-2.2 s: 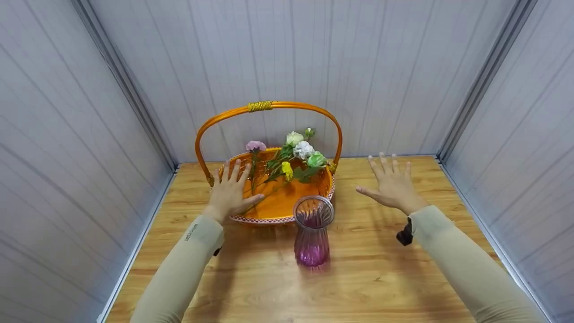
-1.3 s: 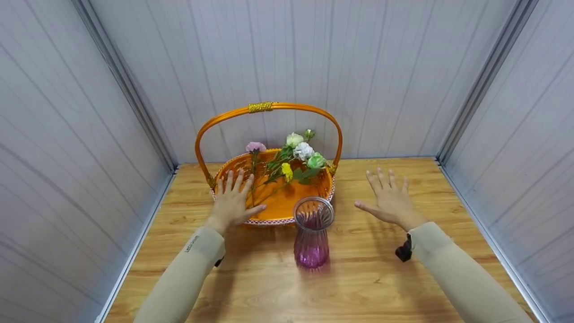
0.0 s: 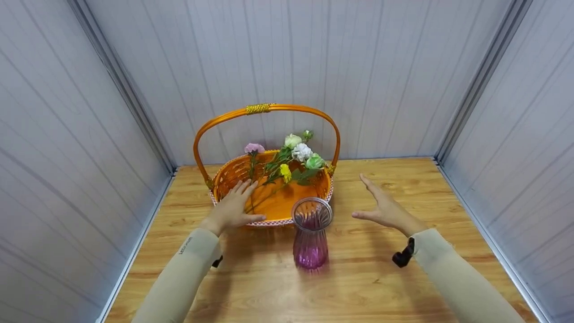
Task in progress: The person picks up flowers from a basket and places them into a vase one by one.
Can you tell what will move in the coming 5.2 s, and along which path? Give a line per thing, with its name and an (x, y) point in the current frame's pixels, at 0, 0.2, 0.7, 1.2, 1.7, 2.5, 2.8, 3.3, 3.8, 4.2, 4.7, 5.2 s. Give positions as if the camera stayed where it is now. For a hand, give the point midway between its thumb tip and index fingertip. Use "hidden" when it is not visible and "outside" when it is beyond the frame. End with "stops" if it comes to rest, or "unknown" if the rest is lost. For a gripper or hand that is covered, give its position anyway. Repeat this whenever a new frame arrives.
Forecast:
purple glass vase: (311, 236) (311, 236) (311, 236) (311, 236) (311, 236) (311, 236) (311, 236) (311, 234) (311, 235) (312, 235) (319, 235) (325, 238)
left hand: (260, 197) (262, 200) (265, 208) (267, 213) (268, 217) (268, 222) stops
right hand: (353, 192) (350, 197) (343, 205) (337, 215) (332, 219) (320, 227) (317, 230) (311, 231) (307, 232) (307, 232) (315, 232) (322, 234)

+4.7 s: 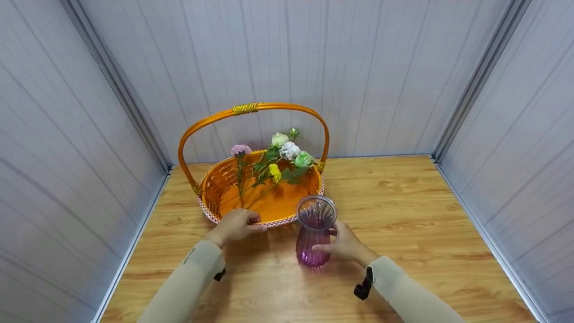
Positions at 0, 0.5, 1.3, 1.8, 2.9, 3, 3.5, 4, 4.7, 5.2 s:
orange wicker basket: (261, 191) (259, 191) (255, 189) (251, 188) stops
purple glass vase: (315, 233) (321, 236) (317, 241) (310, 245) (304, 246) stops
left hand: (260, 228) (260, 227) (266, 224) (269, 223) (272, 219) (273, 216) (274, 201) (274, 189) (270, 185) (271, 185)
right hand: (310, 231) (318, 232) (315, 236) (308, 240) stops

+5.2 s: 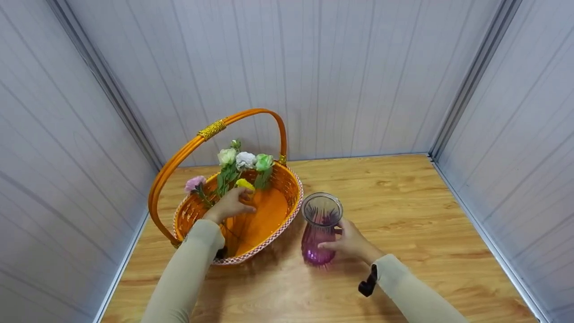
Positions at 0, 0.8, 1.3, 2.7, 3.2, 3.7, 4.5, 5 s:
green rose: (260, 183) (263, 185) (266, 186) (266, 179) (270, 171) (271, 163) (278, 154) (284, 149)
left hand: (253, 199) (250, 205) (253, 209) (256, 200) (261, 190) (266, 182) (278, 173) (286, 161)

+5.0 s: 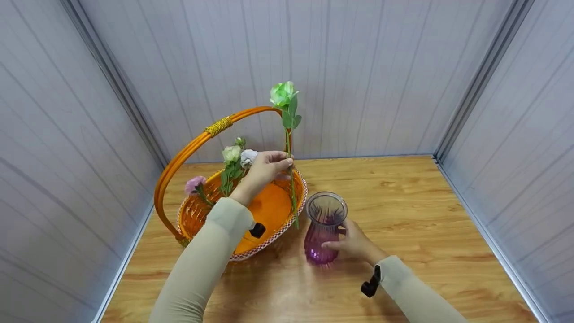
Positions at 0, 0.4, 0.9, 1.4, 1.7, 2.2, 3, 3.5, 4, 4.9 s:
green rose: (290, 147) (291, 144) (295, 139) (302, 149) (307, 154) (310, 163) (317, 172) (331, 185) stops
left hand: (292, 159) (295, 153) (301, 148) (306, 159) (309, 168) (311, 174) (316, 182) (314, 186) (300, 184) (255, 176)

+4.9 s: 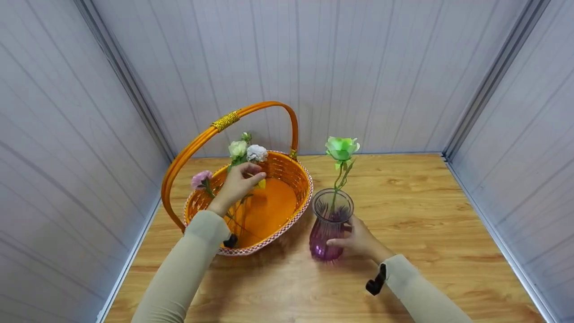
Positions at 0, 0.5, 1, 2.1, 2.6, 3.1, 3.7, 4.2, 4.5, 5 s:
cream white rose: (235, 166) (235, 166) (235, 166) (236, 176) (236, 176) (239, 177) (238, 168) (236, 155) (243, 158) (258, 169)
left hand: (261, 171) (243, 174) (239, 183) (236, 197) (235, 200) (234, 194) (237, 182) (239, 167) (243, 165) (257, 176)

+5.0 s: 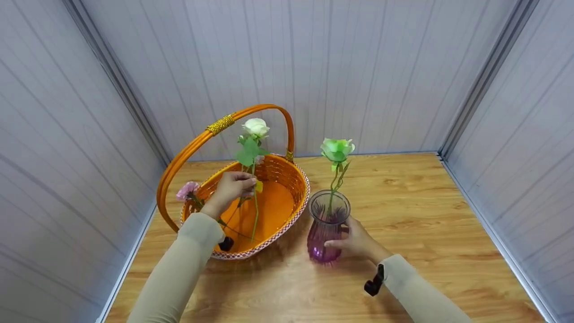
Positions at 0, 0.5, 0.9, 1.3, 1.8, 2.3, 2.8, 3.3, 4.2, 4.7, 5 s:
cream white rose: (252, 172) (270, 172) (279, 170) (289, 158) (297, 146) (293, 133) (301, 145) (308, 158) (319, 175) stops
left hand: (253, 178) (269, 183) (278, 182) (290, 171) (301, 155) (303, 144) (306, 157) (311, 172) (317, 189) (294, 183) (278, 176)

